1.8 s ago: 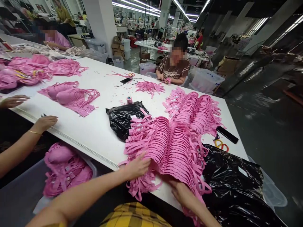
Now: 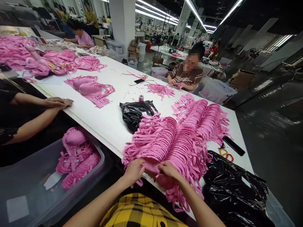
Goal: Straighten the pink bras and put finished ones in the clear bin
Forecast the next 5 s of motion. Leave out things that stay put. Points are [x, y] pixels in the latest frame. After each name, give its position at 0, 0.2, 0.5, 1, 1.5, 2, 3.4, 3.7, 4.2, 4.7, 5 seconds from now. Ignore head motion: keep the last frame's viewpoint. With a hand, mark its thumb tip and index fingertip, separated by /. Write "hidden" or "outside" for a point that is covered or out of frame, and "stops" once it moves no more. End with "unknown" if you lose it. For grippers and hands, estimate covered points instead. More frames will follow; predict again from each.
stack of nested pink bras: [168, 150] [169, 152] [170, 151] [169, 151] [169, 151] [169, 152] hidden hidden [189, 151] [168, 157] [171, 151]
left hand: [146, 167]/[147, 164] [150, 171]/[148, 174] [152, 170]/[152, 171] [150, 166]/[149, 165] [156, 173]/[156, 173] [154, 169]/[154, 168] unknown
right hand: [160, 168]/[161, 172] [159, 169]/[161, 173] [158, 169]/[159, 174] [180, 185]/[178, 176] [174, 186]/[172, 177] [171, 187]/[171, 180] unknown

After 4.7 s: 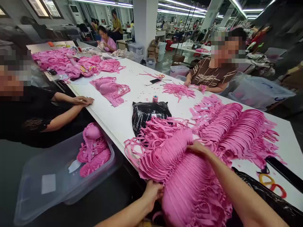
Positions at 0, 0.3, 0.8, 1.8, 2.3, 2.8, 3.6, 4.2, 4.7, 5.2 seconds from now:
stack of nested pink bras: [178, 169] [182, 164] [180, 164] [178, 162] [179, 166] [179, 163] [177, 163] [180, 166] [179, 163] [177, 163]
left hand: [164, 186]/[160, 183] [174, 178]/[175, 178] [168, 189]/[169, 187] [162, 188]/[164, 185] [162, 189]/[164, 186] [163, 191]/[164, 188] [163, 180]/[165, 181] [172, 174]/[173, 174] [168, 172]/[170, 174] [172, 171]/[171, 172]
right hand: [185, 141]/[187, 141] [185, 191]/[181, 187] [178, 202]/[177, 192] outside/[182, 221] outside [175, 206]/[173, 191] unknown

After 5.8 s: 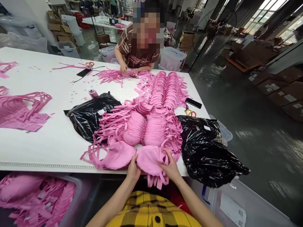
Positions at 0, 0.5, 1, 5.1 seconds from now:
stack of nested pink bras: [141, 139] [143, 140] [142, 142] [132, 129]
left hand: [138, 154]/[139, 151] [140, 154]/[144, 155] [142, 158]/[143, 158] unknown
right hand: [157, 163]/[160, 149] [157, 163]/[154, 155] [202, 166]/[200, 163] unknown

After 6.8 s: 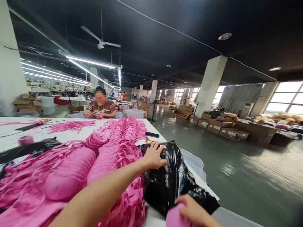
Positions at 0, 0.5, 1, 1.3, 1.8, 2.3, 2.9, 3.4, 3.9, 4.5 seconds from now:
pink oval bra pad: [177, 218] [185, 215] [194, 213] [154, 203] [114, 183] [98, 195] [92, 187] [94, 191] [93, 193] [97, 196]
large black plastic bag: [173, 177] [168, 172] [173, 172] [166, 174] stops
left hand: [165, 164]/[163, 146] [167, 185]/[168, 172] [163, 164]/[167, 158] [143, 195]/[145, 186] [78, 207]/[72, 205] [55, 193]/[61, 192] [56, 187]/[53, 194] [37, 206]/[46, 208] [40, 210]/[47, 210] [44, 219]/[55, 209]

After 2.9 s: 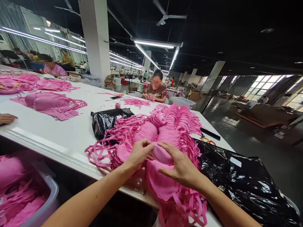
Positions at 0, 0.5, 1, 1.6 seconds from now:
pink oval bra pad: [162, 154] [160, 160] [161, 161] [163, 165]
left hand: [156, 145]/[153, 148] [151, 153]/[150, 155] [152, 156]/[150, 157] [157, 163]/[155, 159]
right hand: [161, 167]/[158, 144] [161, 172]/[157, 147] [169, 175]/[170, 147] [164, 175]/[157, 154]

